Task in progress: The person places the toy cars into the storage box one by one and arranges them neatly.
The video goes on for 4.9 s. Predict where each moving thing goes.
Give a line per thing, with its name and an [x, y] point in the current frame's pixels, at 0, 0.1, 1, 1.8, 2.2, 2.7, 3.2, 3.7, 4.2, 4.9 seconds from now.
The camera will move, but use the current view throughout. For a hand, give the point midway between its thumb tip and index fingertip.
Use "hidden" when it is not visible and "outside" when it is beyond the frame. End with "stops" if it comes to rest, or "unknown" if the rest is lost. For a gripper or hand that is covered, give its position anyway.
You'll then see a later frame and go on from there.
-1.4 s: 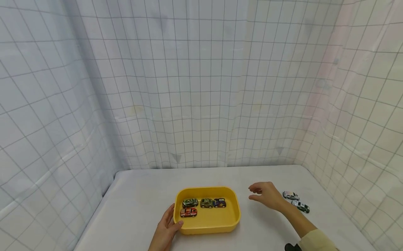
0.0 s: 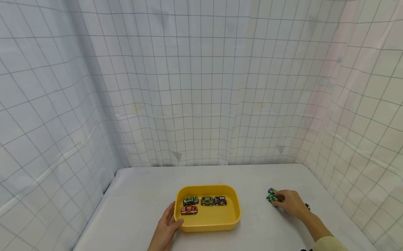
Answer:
green toy truck: [272, 199] [273, 199] [271, 197] [261, 192] [254, 189] [244, 189] [230, 192] [216, 199] [207, 208] [205, 210]
right hand: [266, 200] [267, 201] [266, 196] [254, 191] [248, 189] [237, 189] [223, 192] [210, 198] [200, 207] [198, 209]

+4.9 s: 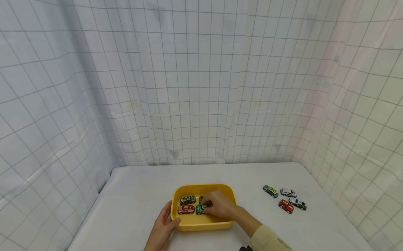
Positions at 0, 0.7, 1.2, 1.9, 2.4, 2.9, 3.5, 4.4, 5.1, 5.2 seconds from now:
right hand: [195, 208] [195, 205] [204, 200] [217, 194] [230, 187] [244, 186] [261, 187] [264, 192] [259, 187] [257, 187]

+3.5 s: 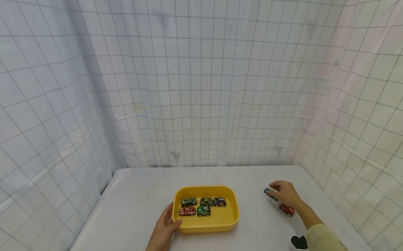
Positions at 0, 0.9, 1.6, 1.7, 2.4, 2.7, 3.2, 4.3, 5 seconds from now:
lime green and blue toy car: [271, 193] [271, 194] [267, 189] [265, 188] [257, 187] [252, 188] [241, 189] [221, 200] [218, 204]
right hand: [262, 189] [265, 194] [260, 190] [258, 189] [250, 188] [244, 189] [234, 191] [215, 201] [212, 205]

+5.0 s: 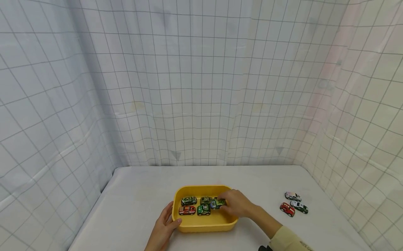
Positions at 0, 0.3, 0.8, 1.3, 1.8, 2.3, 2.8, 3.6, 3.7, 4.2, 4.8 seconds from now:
right hand: [212, 204] [212, 205] [211, 208] [211, 210] [211, 209] [211, 206] [212, 205] [215, 202] [216, 202] [218, 200] [222, 199]

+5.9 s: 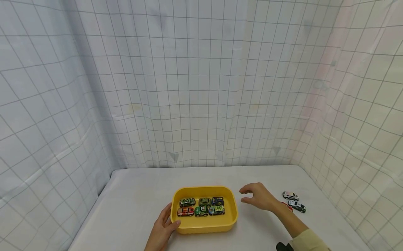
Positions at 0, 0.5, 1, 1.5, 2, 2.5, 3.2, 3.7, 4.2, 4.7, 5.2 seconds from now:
red toy car: [288, 207] [288, 207] [288, 207] [288, 207] [288, 207] [288, 207] [288, 207] [289, 211] [287, 208] [284, 203] [279, 202]
right hand: [234, 196] [241, 196] [250, 196] [256, 198] [262, 201] [269, 202] [278, 206] [280, 209] [278, 207] [275, 204] [269, 202]

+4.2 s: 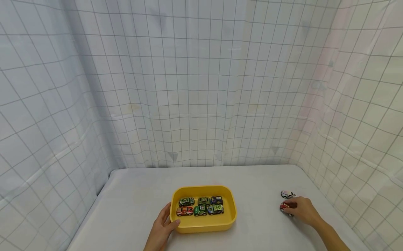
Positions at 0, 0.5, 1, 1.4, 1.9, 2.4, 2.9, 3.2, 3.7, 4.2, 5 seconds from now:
red toy car: [286, 207] [283, 202] [278, 201] [274, 200] [270, 199] [267, 199] [264, 198] [262, 198] [257, 197] [252, 198] [244, 196]
right hand: [277, 206] [273, 203] [268, 201] [264, 201] [260, 200] [257, 199] [254, 198] [251, 197] [247, 196] [242, 197] [234, 196]

